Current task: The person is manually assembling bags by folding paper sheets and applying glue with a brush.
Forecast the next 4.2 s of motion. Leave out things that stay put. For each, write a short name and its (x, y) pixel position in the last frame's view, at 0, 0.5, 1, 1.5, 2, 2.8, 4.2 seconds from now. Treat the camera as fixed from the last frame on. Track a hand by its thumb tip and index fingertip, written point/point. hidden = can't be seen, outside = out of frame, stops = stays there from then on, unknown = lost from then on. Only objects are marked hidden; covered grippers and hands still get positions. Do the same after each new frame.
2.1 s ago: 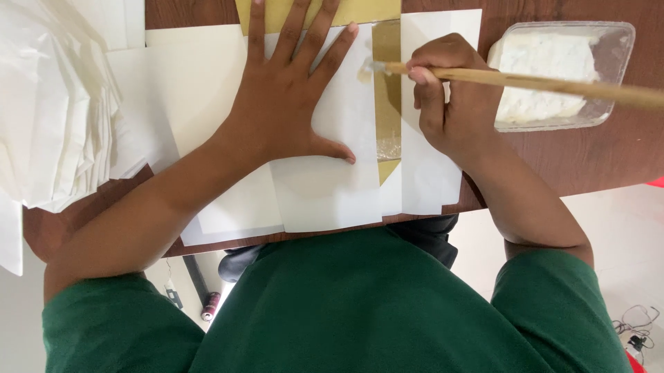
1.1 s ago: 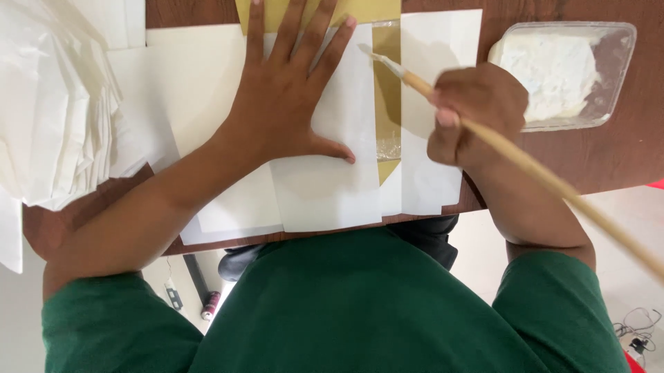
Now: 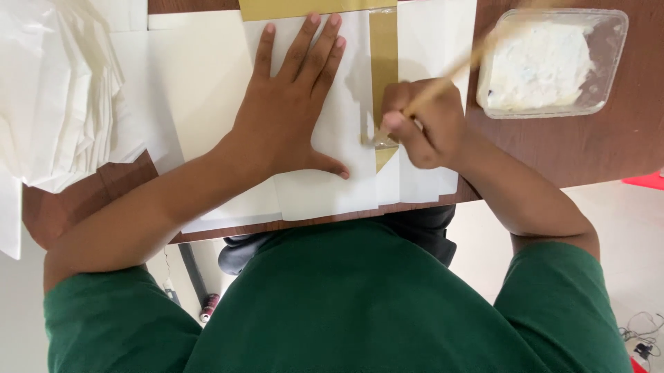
wooden glue brush: (456, 68) (478, 168) (431, 54) (496, 142) (483, 130) (488, 61) (482, 63)
right hand: (388, 112)/(402, 135) (401, 113)/(396, 106) (403, 72)/(394, 92) (399, 124)/(400, 129) (403, 87)/(391, 91) (418, 94)/(406, 115) (407, 113)/(399, 126)

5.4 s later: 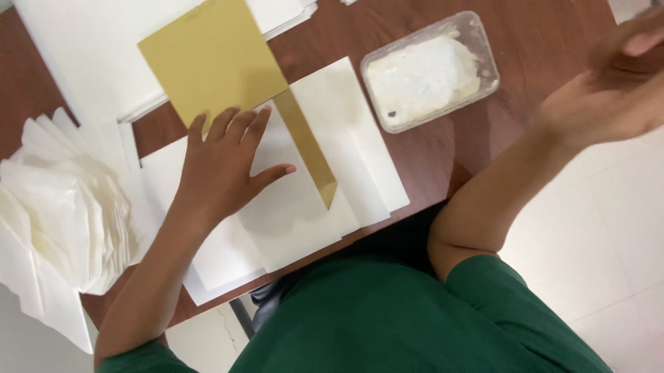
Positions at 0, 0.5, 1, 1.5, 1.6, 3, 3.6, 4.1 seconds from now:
wooden glue brush: hidden (572, 28) (532, 50) (511, 64) (513, 56) (575, 25) (574, 32) (540, 29)
clear plastic glue container: (430, 73) (430, 73) (433, 64) (429, 67) (430, 67) (440, 65) stops
left hand: (290, 168)/(265, 109) (409, 146)/(371, 33) (424, 117)/(378, 51) (409, 103)/(370, 59) (414, 121)/(372, 53) (427, 123)/(388, 58) (427, 130)/(386, 57) (421, 137)/(384, 55)
right hand: outside/(628, 60) (573, 1)/(573, 20) (466, 68)/(471, 65) (492, 59)/(494, 70) (499, 46)/(514, 52) (583, 3)/(564, 30) (542, 14)/(536, 45) (532, 8)/(514, 35)

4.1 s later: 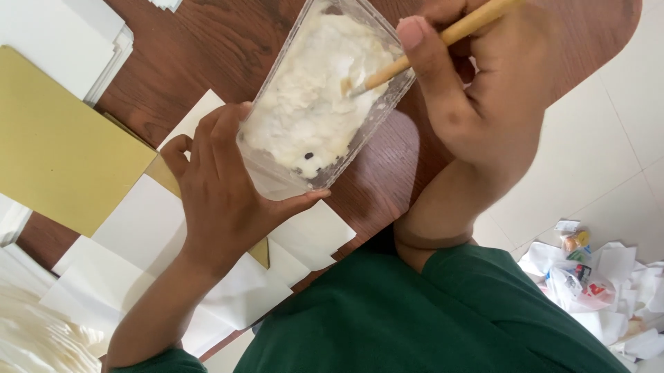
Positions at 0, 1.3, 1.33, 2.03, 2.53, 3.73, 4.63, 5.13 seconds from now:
wooden glue brush: (441, 41) (406, 100) (407, 110) (343, 352) (250, 280) (353, 361) (369, 341) (260, 273)
clear plastic glue container: (326, 95) (314, 146) stops
left hand: (334, 191)/(242, 114) (236, 290)/(161, 249) (247, 292)/(166, 242) (248, 257)/(173, 210) (256, 259)/(173, 210) (258, 255)/(170, 208) (261, 259)/(164, 214) (263, 266)/(165, 215)
right hand: (415, 20)/(408, 46) (478, 107)/(461, 85) (478, 107)/(461, 85) (291, 325)/(303, 303) (229, 293)/(248, 280) (277, 325)/(308, 299) (283, 320)/(324, 304) (238, 284)/(257, 274)

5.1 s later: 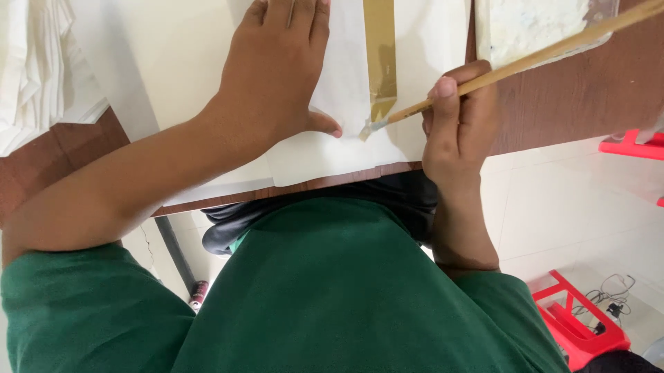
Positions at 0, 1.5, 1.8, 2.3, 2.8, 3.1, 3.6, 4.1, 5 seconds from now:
wooden glue brush: (508, 70) (509, 234) (484, 241) (503, 222) (504, 172) (504, 186) (501, 182) (504, 205) (513, 145)
left hand: (338, 131)/outside (340, 115)/outside stops
right hand: (451, 80)/(439, 94) (457, 216)/(437, 203) (421, 191)/(414, 192) (423, 176)/(417, 179) (457, 152)/(456, 141) (421, 148)/(412, 161) (424, 150)/(418, 175) (433, 162)/(425, 165) (425, 161)/(420, 166)

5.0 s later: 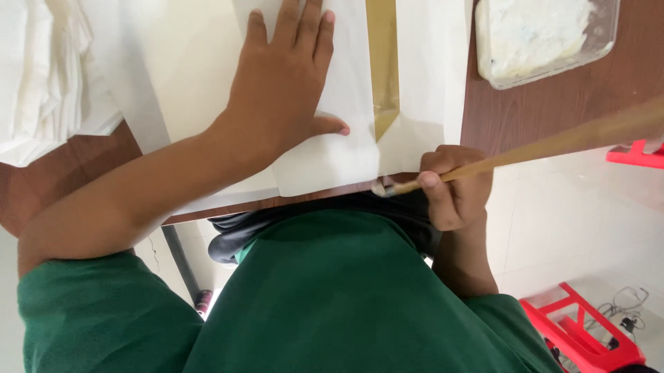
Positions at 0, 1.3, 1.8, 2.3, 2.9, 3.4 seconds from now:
wooden glue brush: (514, 155) (528, 64) (555, 33) (536, 33) (550, 28) (550, 28)
white folded paper sheet: (358, 76) (358, 76) (358, 76) (358, 76) (358, 76) (347, 89)
left hand: (346, 128)/(326, 11) (519, 5)/(528, 9) outside outside (343, 66)/outside (333, 93)/(329, 10)
right hand: (427, 172)/(422, 176) (636, 79)/(634, 90) (656, 53)/(657, 55) outside (470, 116)/(475, 99) (414, 72)/(426, 91)

